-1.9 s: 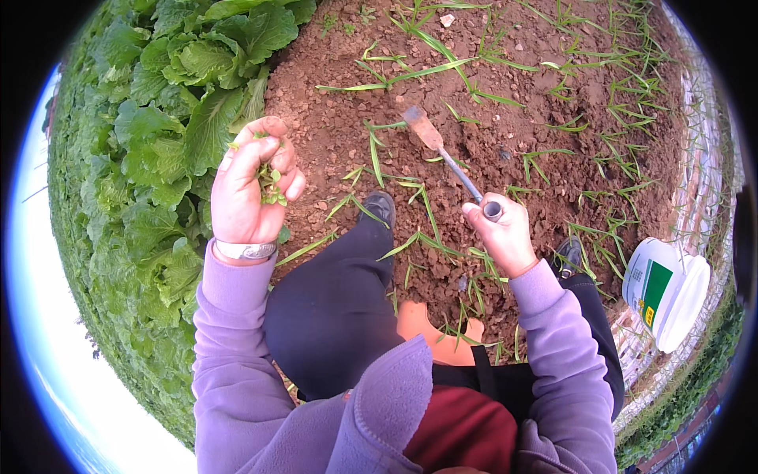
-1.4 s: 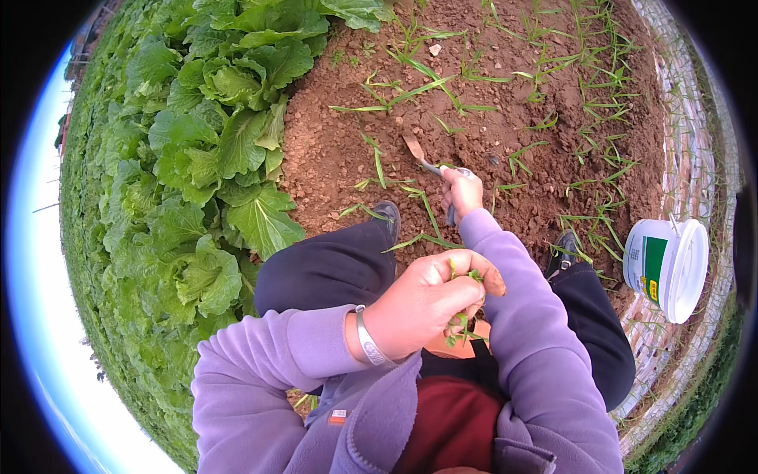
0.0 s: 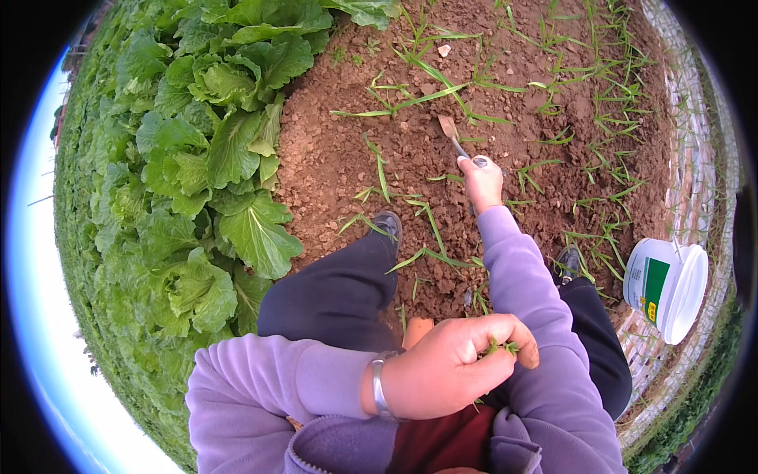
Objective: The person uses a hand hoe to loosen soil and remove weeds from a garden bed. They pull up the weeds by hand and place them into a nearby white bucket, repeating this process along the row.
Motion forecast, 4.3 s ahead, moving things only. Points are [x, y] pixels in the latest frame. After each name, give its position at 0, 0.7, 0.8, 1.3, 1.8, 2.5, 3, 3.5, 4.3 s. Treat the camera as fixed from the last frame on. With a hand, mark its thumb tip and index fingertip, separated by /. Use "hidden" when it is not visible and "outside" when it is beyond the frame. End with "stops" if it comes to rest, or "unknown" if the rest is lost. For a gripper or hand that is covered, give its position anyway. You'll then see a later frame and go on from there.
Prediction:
metal hand hoe: [458, 147] [425, 143] [425, 143] [436, 142] [439, 138] [501, 194] [506, 198] [505, 187] [500, 198]
bunch of green weeds: [497, 350] [498, 352] [498, 348] [494, 345] [504, 346] [523, 332] [518, 329] [514, 333] [520, 329]
left hand: [504, 363]/[527, 362] [504, 367]/[527, 364] [504, 364]/[526, 362] [504, 357]/[529, 355] [512, 357]/[534, 356] [523, 342]/[539, 346] [519, 343]/[531, 346] [516, 344]/[526, 347] [530, 337]/[542, 338]
right hand: [461, 160]/[467, 173] [429, 156]/[434, 168] [427, 158]/[435, 170] [456, 155]/[462, 165] [447, 166]/[458, 169] [500, 228]/[502, 241] [501, 214]/[502, 224] [492, 214]/[496, 225] [493, 220]/[494, 232]

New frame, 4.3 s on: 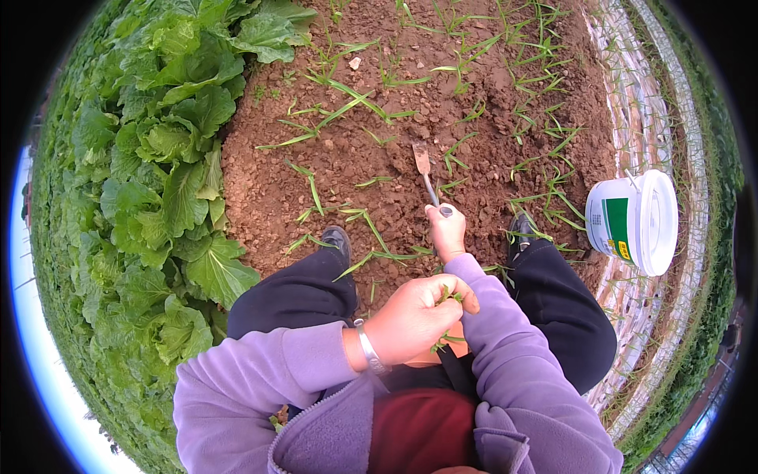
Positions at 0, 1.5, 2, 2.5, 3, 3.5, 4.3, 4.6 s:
metal hand hoe: [429, 185] [429, 182] [423, 179] [453, 191] [456, 180] [487, 165] [494, 139] [479, 124]
right hand: [428, 207]/[432, 219] [437, 198]/[444, 209] [444, 182]/[449, 194] [458, 200]/[462, 209] [460, 195]/[467, 204] [494, 176]/[499, 186] [494, 155]/[496, 166] [477, 132]/[480, 143]

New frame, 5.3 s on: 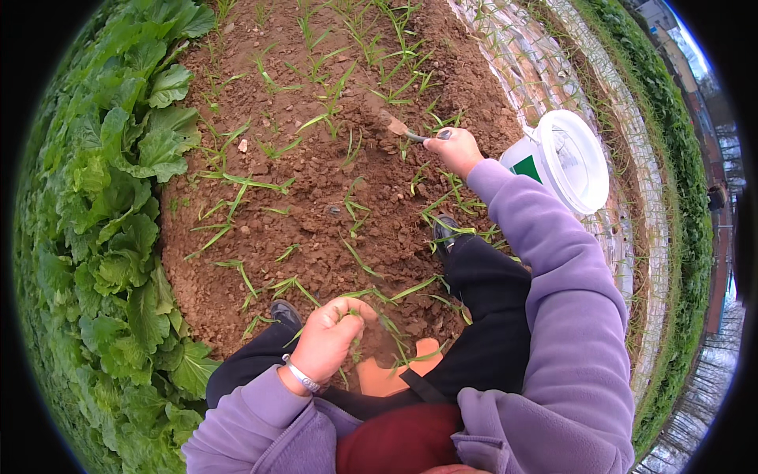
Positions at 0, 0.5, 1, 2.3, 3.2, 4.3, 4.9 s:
metal hand hoe: [415, 136] [498, 201] [482, 179] [551, 319] [592, 308] [410, 289] [383, 273]
bunch of green weeds: [353, 318] [356, 305] [359, 295] [523, 148] hidden hidden hidden
left hand: [359, 322]/[371, 315] [372, 310]/[382, 307] [365, 301]/[374, 298] [539, 124]/[532, 133] [322, 217]/[345, 208] [294, 182]/[294, 196] [277, 177]/[276, 200]
right hand: [427, 145]/[436, 150] [496, 219]/[501, 229] [481, 189]/[479, 198] [547, 337]/[547, 348] [595, 361]/[598, 371] [443, 341]/[444, 337] [434, 324]/[431, 310]

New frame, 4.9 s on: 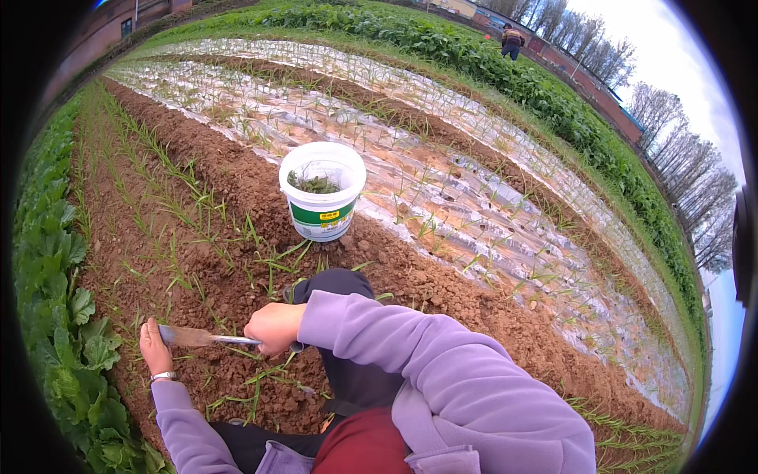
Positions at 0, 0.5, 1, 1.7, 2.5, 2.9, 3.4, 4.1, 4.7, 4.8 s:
metal hand hoe: [225, 339] [229, 326] [229, 333] [236, 330] [223, 301] [214, 301] [230, 308] [231, 304] [234, 310] [236, 311]
left hand: [149, 319]/[157, 334] [170, 321]/[167, 333] [170, 324]/[167, 328] [166, 319]/[170, 326] [146, 315]/[149, 315] [136, 319]/[160, 303] [174, 311]/[170, 311] [171, 311]/[173, 315] [195, 317]/[181, 319] [198, 318]/[185, 322]
right hand: [268, 348]/[265, 342] [271, 337]/[268, 333] [273, 342]/[271, 337] [273, 339]/[275, 329] [263, 327]/[263, 318] [259, 310]/[255, 300] [252, 315]/[253, 304] [252, 313]/[257, 306] stops

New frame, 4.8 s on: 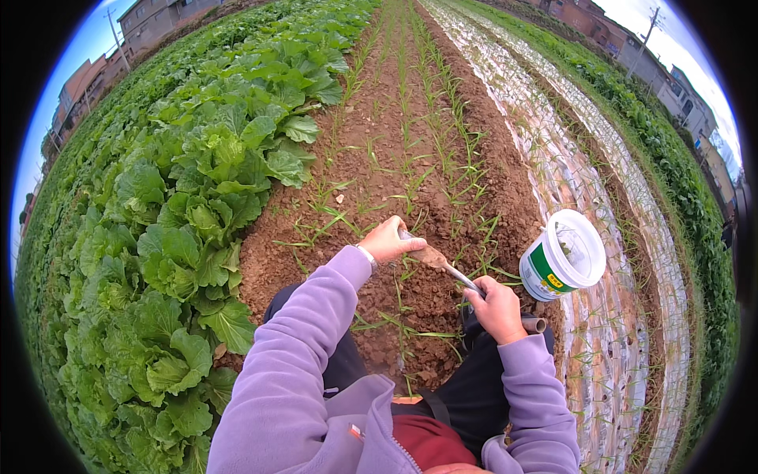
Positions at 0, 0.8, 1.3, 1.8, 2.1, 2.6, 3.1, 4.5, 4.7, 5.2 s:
metal hand hoe: [456, 273] [449, 273] [464, 267] [469, 257] [469, 261] [466, 261] [445, 285] [452, 263] [450, 270] [448, 318]
left hand: [423, 244]/[403, 233] [396, 211]/[384, 234] [412, 228]/[409, 230] [376, 192]/[375, 215] [412, 219]/[404, 218] [392, 208]/[388, 220] [418, 275]/[415, 278] [394, 219]/[392, 235] [390, 227]/[390, 244] [403, 238]/[402, 246]
right hand: [468, 292]/[476, 289] [464, 294]/[471, 290] [475, 288]/[483, 287] [480, 281]/[487, 281] [479, 282]/[486, 282] [476, 283]/[484, 282] [463, 301]/[472, 298] [464, 310]/[474, 297] [465, 315]/[477, 302] [474, 338]/[478, 331]

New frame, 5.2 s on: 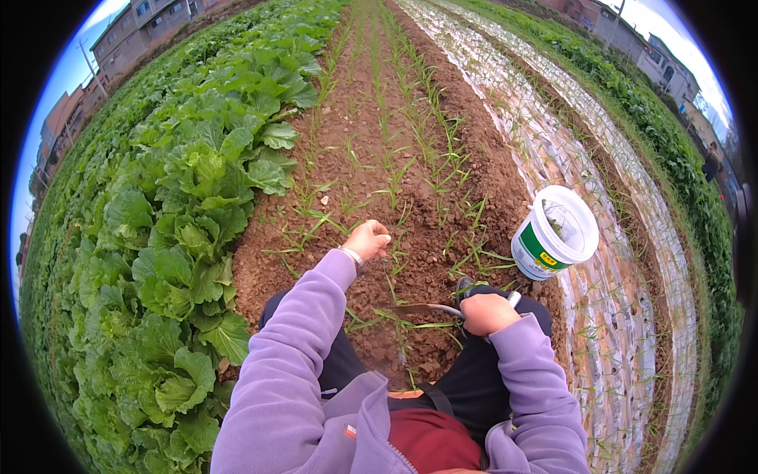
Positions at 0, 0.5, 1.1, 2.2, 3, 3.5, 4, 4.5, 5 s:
metal hand hoe: [441, 308] [444, 314] [446, 314] [446, 315] [445, 315] [447, 315] [448, 269] [420, 253] [323, 237]
left hand: [388, 233]/[387, 241] [389, 273]/[382, 267] [384, 273]/[378, 268] [383, 272]/[377, 267] [377, 272]/[372, 272] [381, 260]/[377, 260] [412, 270]/[396, 291] [420, 253]/[430, 263] [328, 217]/[338, 218]
right hand: [469, 325]/[473, 318] [469, 325]/[454, 320] [466, 328]/[465, 323] [463, 331]/[464, 324] [455, 332]/[461, 322] [456, 331]/[463, 322] [453, 296]/[466, 293] [440, 294]/[449, 288] [578, 243]/[595, 248]

